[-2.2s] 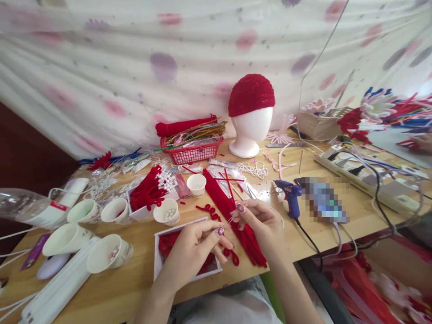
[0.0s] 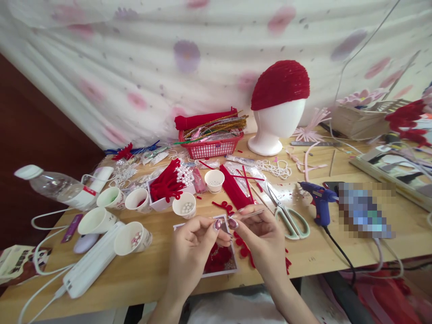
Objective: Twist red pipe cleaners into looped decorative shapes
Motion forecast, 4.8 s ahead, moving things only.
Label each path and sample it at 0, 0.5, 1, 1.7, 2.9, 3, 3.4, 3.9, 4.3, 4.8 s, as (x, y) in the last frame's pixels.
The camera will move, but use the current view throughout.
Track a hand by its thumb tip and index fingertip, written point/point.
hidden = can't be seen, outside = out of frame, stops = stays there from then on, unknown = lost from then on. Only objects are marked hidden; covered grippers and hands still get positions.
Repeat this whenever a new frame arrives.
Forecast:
bunch of thin white wires: (233, 222) (236, 230) (232, 229) (230, 226) (221, 216) (221, 216) (220, 227) (212, 225) (217, 225) (216, 218)
left hand: (221, 221)/(222, 230) (222, 235)/(222, 256) (213, 233)/(211, 250) (214, 220)/(212, 221) (209, 212)/(214, 217) (212, 213)/(214, 215) (212, 229)/(218, 230) (201, 226)/(207, 227) (205, 218)/(205, 225) (192, 211)/(202, 214)
right hand: (232, 218)/(241, 217) (232, 227)/(243, 207) (241, 222)/(250, 204) (239, 222)/(252, 211) (230, 211)/(248, 208) (230, 211)/(246, 207) (229, 215)/(242, 210) (223, 219)/(243, 216) (229, 222)/(258, 229) (238, 215)/(266, 222)

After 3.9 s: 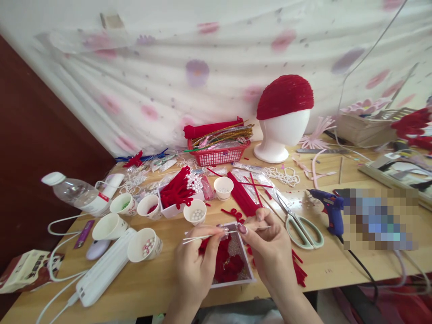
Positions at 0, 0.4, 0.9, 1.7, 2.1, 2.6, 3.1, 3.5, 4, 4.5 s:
bunch of thin white wires: (228, 232) (233, 232) (232, 225) (231, 223) (227, 222) (225, 223) (229, 225) (227, 229) (226, 228) (223, 229)
left hand: (216, 232)/(223, 234) (221, 224)/(221, 232) (209, 217)/(216, 220) (226, 218)/(230, 226) (215, 216)/(219, 224) (217, 222)/(225, 231) (222, 223)/(230, 231) (220, 224)/(227, 235) (221, 222)/(227, 234) (212, 222)/(215, 222)
right hand: (240, 225)/(257, 223) (246, 228)/(275, 236) (255, 222)/(282, 229) (239, 219)/(260, 220) (242, 220)/(257, 215) (238, 223)/(226, 225) (246, 228)/(230, 227) (245, 230)/(232, 232) (242, 229)/(226, 231) (244, 237)/(231, 240)

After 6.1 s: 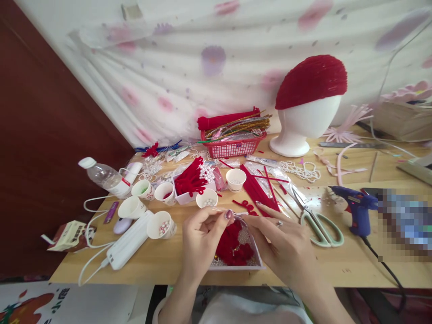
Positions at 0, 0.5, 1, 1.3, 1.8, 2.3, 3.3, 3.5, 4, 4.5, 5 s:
bunch of thin white wires: (235, 215) (230, 221) (229, 223) (230, 225) (230, 222) (225, 216) (233, 226) (238, 226) (245, 232) (240, 238) (237, 229)
left hand: (230, 212)/(232, 218) (223, 217)/(226, 222) (217, 217)/(220, 224) (217, 218)/(221, 225) (220, 219)/(225, 218) (218, 216)/(217, 211) (226, 222)/(222, 216) (230, 222)/(229, 215) (235, 227)/(243, 221) (232, 226)/(220, 218) (230, 219)/(217, 209)
right hand: (256, 224)/(241, 222) (240, 227)/(233, 233) (239, 228)/(234, 238) (240, 226)/(235, 239) (241, 226)/(233, 233) (245, 229)/(230, 223) (240, 234)/(232, 237) (249, 233)/(241, 242) (252, 239)/(244, 244) (250, 247)/(250, 264) (237, 234)/(237, 246)

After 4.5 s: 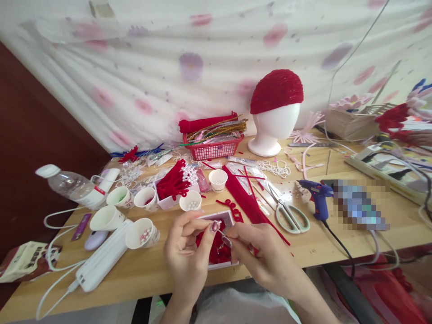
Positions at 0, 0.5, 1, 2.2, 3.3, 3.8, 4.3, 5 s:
bunch of thin white wires: (221, 233) (218, 225) (215, 219) (205, 223) (211, 220) (210, 217) (205, 215) (208, 211)
left hand: (213, 223)/(201, 216) (211, 217)/(199, 209) (211, 215)/(214, 218) (195, 213)/(200, 218) (205, 215)/(212, 213) (201, 204)/(203, 202) (202, 201)/(201, 200) (196, 197)/(192, 184)
right hand: (230, 241)/(231, 256) (218, 230)/(218, 241) (215, 222)/(214, 233) (211, 229)/(211, 243) (217, 225)/(216, 238) (214, 230)/(218, 234) (210, 224)/(207, 229) (216, 220)/(214, 233)

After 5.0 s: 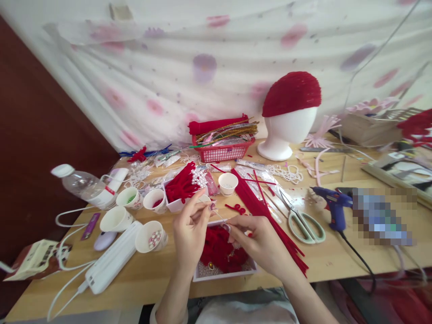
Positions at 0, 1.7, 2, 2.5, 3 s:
bunch of thin white wires: (221, 219) (247, 221) (264, 229) (260, 223) (261, 224)
left hand: (210, 204)/(205, 190) (246, 213)/(232, 198) (252, 218)/(251, 205) (252, 214)/(252, 198) (257, 213)/(255, 197)

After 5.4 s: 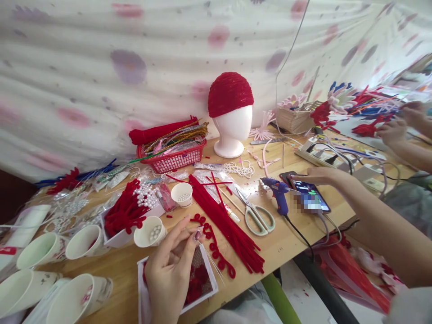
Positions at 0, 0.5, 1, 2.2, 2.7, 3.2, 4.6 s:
bunch of thin white wires: (205, 249) (193, 244) (190, 246) (198, 237) (189, 232) (197, 242) (209, 257)
left hand: (196, 233)/(189, 220) (181, 230)/(171, 214) (172, 233)/(160, 220) (203, 237)/(163, 206) (168, 228)/(162, 215) (179, 230)/(179, 233) (193, 242)/(187, 245)
right hand: (291, 174)/(306, 178) (244, 254)/(238, 253) (212, 264)/(200, 262) (215, 249)/(206, 257) (218, 248)/(215, 263) (219, 252)/(227, 273) (222, 280)/(234, 287)

